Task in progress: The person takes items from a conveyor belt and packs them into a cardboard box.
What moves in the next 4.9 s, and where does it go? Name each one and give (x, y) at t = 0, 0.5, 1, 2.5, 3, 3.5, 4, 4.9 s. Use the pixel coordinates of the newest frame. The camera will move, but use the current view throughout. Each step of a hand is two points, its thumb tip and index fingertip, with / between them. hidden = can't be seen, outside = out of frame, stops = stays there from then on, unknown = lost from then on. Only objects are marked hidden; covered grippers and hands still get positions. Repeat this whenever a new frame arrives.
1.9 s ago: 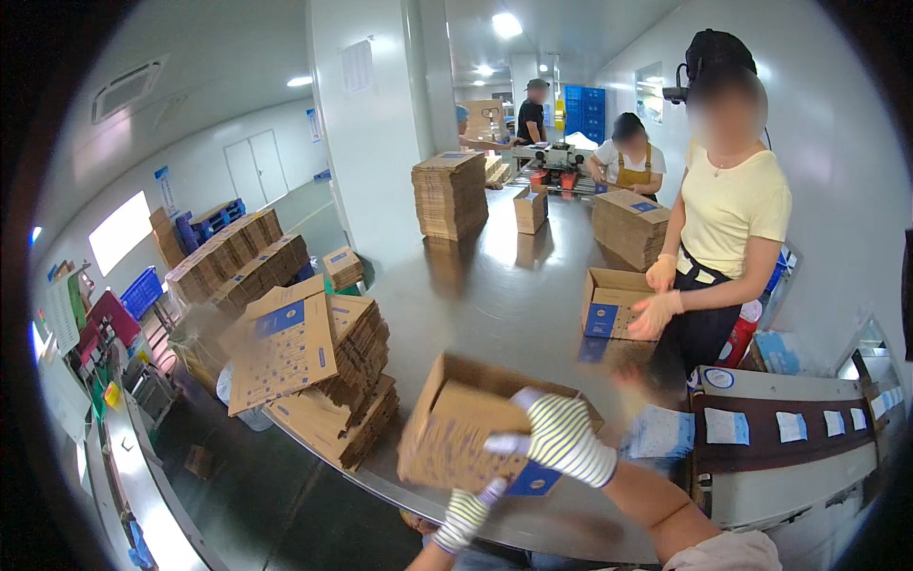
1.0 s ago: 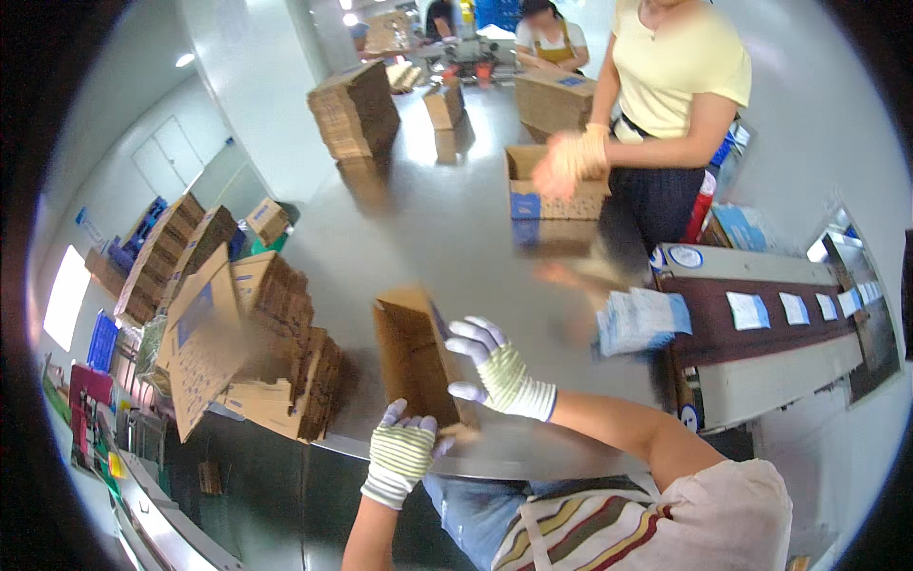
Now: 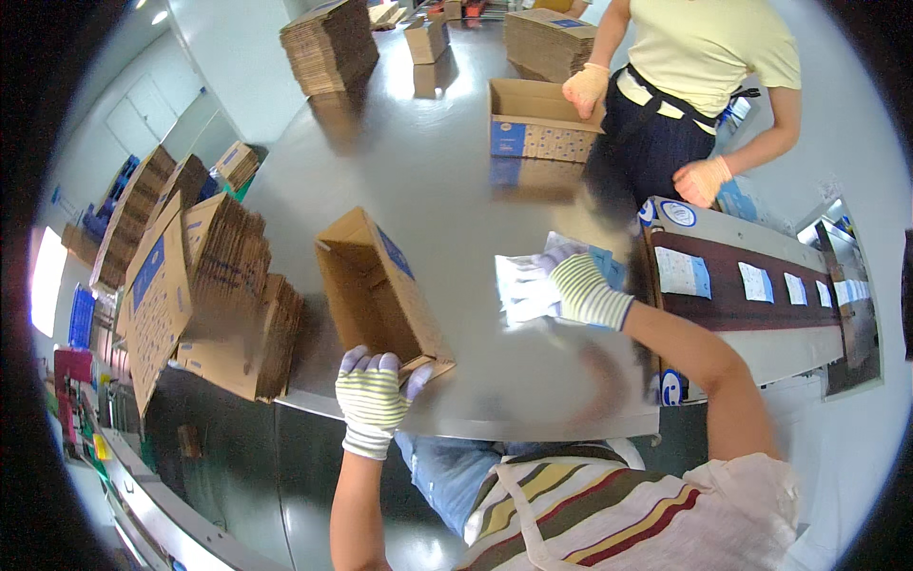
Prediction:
brown cardboard box with blue label: (381, 297) (373, 300) (339, 290) (381, 334) (385, 333) (391, 340) stops
bunch of white and blue packets: (542, 285) (492, 280) (361, 322) (438, 382) (438, 384) (433, 387) (442, 380) (444, 386)
bunch of white and blue packets: hidden hidden (476, 270) (488, 276) (483, 378) (628, 284) (622, 287) (350, 325)
left hand: (429, 367)/(395, 374) (435, 364)/(401, 372) (438, 374)/(411, 367) (440, 372)/(419, 364) (437, 372)/(416, 369) (430, 378)/(411, 369) (438, 375)/(417, 359) (446, 366)/(429, 362)
right hand: (553, 297)/(540, 258) (505, 304)/(497, 267) (384, 340)/(353, 325) (494, 273)/(484, 256) (492, 371)/(485, 354) (650, 294)/(645, 273) (631, 289)/(616, 262) (377, 337)/(363, 272)

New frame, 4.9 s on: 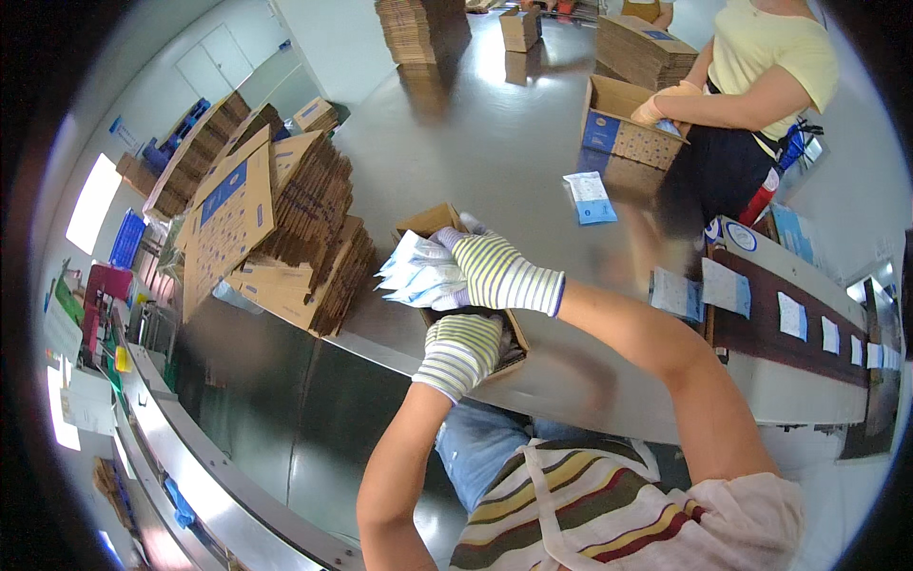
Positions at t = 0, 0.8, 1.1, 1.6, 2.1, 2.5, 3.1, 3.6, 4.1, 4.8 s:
bunch of white and blue packets: (502, 347) (470, 363) (470, 368) hidden hidden hidden hidden hidden hidden hidden
bunch of white and blue packets: (425, 271) (457, 320) (463, 333) (479, 353) stops
left hand: (505, 331)/(488, 325) (465, 282)/(461, 275) (473, 307)/(468, 306) (487, 307)/(474, 298) stops
right hand: (445, 291)/(443, 227) (489, 395)/(474, 337) (490, 383)/(491, 373) (482, 391)/(488, 367) stops

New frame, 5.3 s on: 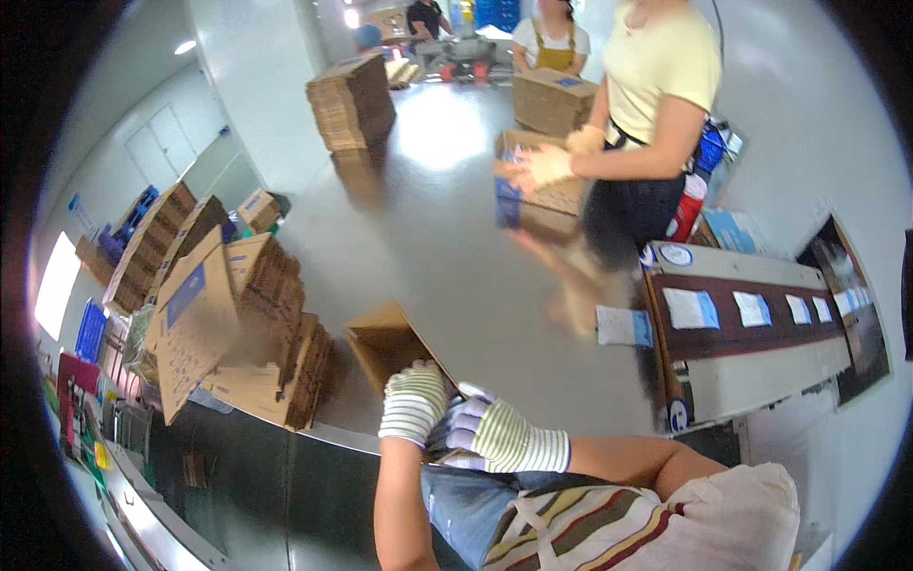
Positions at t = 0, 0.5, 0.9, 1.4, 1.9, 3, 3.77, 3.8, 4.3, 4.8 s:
brown cardboard box with blue label: (411, 374) (429, 376) (440, 378) (443, 375) (440, 372) (424, 390) (425, 368) (417, 374) (400, 84) (400, 84)
bunch of white and blue packets: hidden (443, 435) (444, 436) (442, 439) (445, 436) (463, 431) hidden hidden hidden hidden
bunch of white and blue packets: (445, 425) (444, 414) (445, 417) (443, 420) (444, 416) (458, 410) hidden hidden hidden hidden
bunch of white and blue packets: (625, 327) (625, 327) (625, 327) (625, 327) (618, 324) (393, 306) (425, 340) (425, 345) (401, 129) hidden
left hand: (443, 381)/(427, 375) (439, 383)/(426, 377) (438, 385)/(424, 377) (436, 387)/(421, 377) (437, 388)/(426, 373) (458, 383)/(439, 368) (473, 386)/(460, 382) (476, 389)/(462, 385) (262, 413)/(236, 367) (234, 366)/(223, 326)
right hand: (456, 461)/(463, 442) (527, 416)/(522, 391) (730, 287)/(729, 279) (748, 325)/(741, 304) (628, 327)/(617, 300) (401, 352)/(379, 299) (480, 464)/(448, 456) (484, 478)/(452, 476) (424, 294)/(412, 258) (468, 396)/(459, 374)

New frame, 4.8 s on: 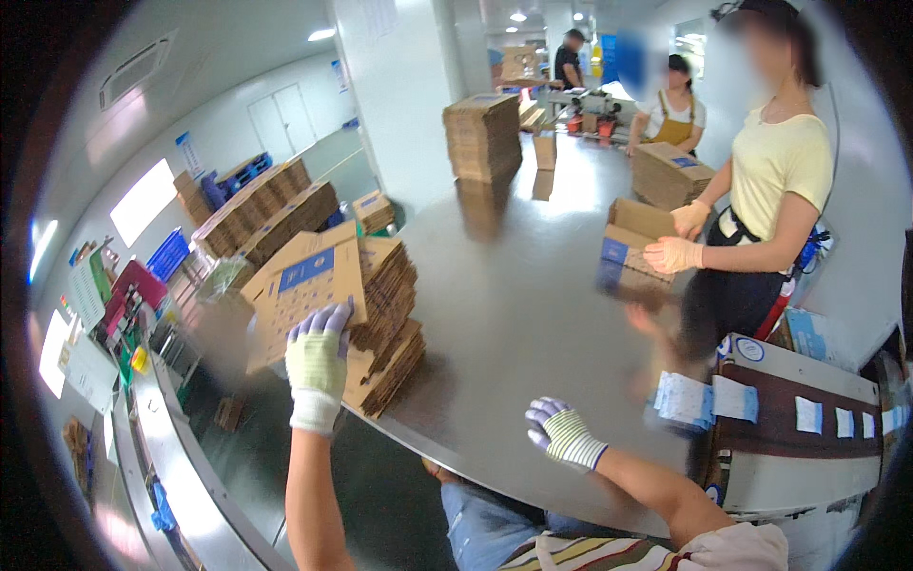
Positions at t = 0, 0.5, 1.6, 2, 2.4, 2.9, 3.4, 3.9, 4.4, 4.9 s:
brown cardboard box with blue label: (307, 295) (513, 408) (502, 408) (502, 402) (504, 400) (494, 355) (512, 408) (518, 393) (512, 385) (510, 387)
left hand: (341, 341)/(344, 305) (401, 449)/(385, 416) (480, 420)/(436, 421) (489, 384)/(459, 407) (537, 440)/(524, 384) (502, 407)/(474, 370) (511, 465)/(521, 450) (499, 478)/(502, 446) (539, 465)/(517, 454) (540, 464)/(518, 454)
right hand: (533, 434)/(532, 413) (649, 329)/(611, 322) (549, 400)/(553, 403) (542, 395)/(536, 381) (542, 394)/(541, 384) (575, 375)/(599, 334) (484, 444)/(478, 416) (503, 439)/(516, 429) (527, 396)/(520, 399) (522, 395)/(514, 399)

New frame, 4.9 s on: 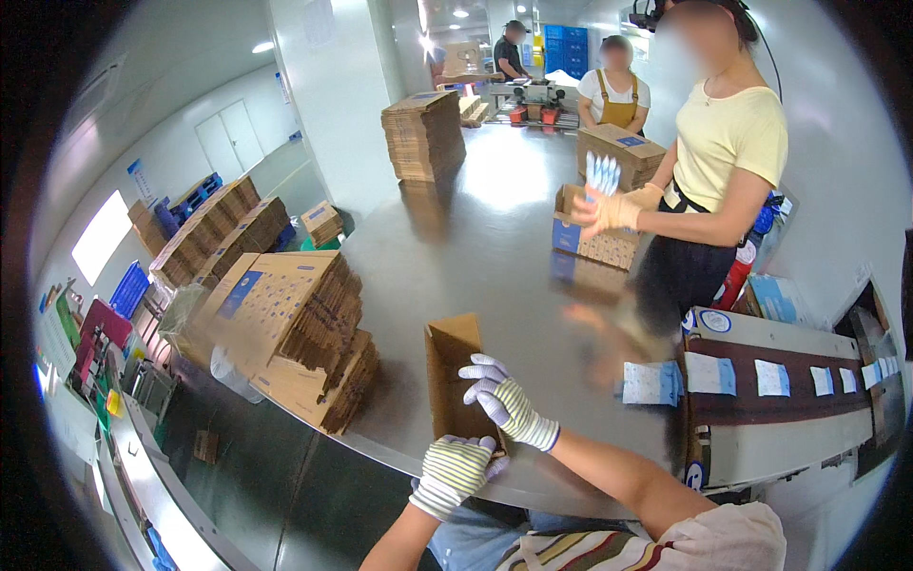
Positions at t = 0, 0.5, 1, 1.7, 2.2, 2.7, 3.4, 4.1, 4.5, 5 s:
bunch of white and blue packets: (651, 383) (651, 383) (651, 383) (608, 417) (578, 443) (574, 436) (571, 410) (481, 413) (469, 445) (497, 438)
left hand: (507, 463)/(482, 456) (490, 458)/(479, 441) (493, 455)/(475, 453) (494, 454)/(476, 452) (499, 452)/(481, 447) (498, 452)/(479, 447) (501, 453)/(490, 436) (473, 410)/(469, 392) (468, 409)/(465, 405) (493, 431)/(477, 430)
right hand: (477, 395)/(471, 400) (474, 396)/(466, 399) (555, 431)/(552, 408) (620, 439)/(627, 399) (580, 469)/(569, 426) (578, 466)/(567, 417) (574, 414)/(559, 390) (482, 450)/(462, 395) (484, 476)/(471, 410) (521, 421)/(518, 366)

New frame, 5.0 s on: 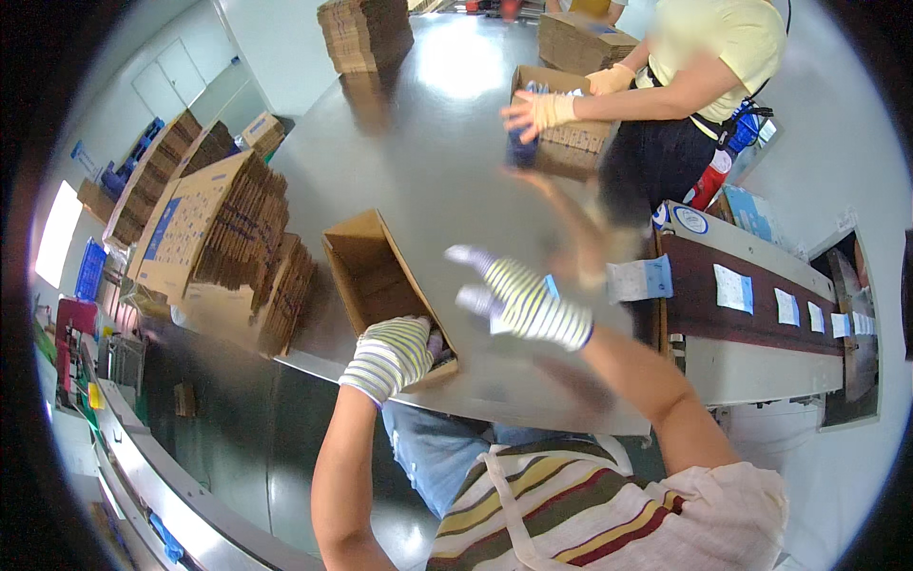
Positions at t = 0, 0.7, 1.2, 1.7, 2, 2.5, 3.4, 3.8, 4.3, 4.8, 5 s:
brown cardboard box with blue label: (388, 297) (399, 298) (397, 302) (389, 302) (386, 302) (374, 302) (381, 311) (375, 301) (380, 304) (385, 315) (388, 311)
bunch of white and blue packets: (437, 347) (421, 358) (416, 358) (418, 361) (422, 360) (431, 360) (408, 364) (386, 360) (400, 383) (410, 380) (414, 377)
bunch of white and blue packets: (528, 303) (535, 348) (615, 293) (652, 267) (611, 287) (453, 250) (372, 318) (395, 330) (425, 356) stops
left hand: (434, 337)/(417, 337) (419, 346)/(404, 340) (414, 348)/(399, 341) (417, 351)/(404, 337) (420, 348)/(406, 335) (427, 350)/(408, 345) (376, 263)/(362, 255) (404, 302)/(396, 306) (403, 330)/(393, 305) (407, 332)/(396, 309) (413, 326)/(400, 304)
right hand: (464, 324)/(457, 258) (535, 348)/(530, 335) (621, 304)/(613, 285) (674, 262)/(661, 244) (631, 298)/(621, 272) (458, 294)/(438, 254) (400, 317)/(379, 251) (407, 380)/(407, 371) (449, 405)/(439, 385) (641, 259)/(633, 242) (620, 301)/(624, 285)

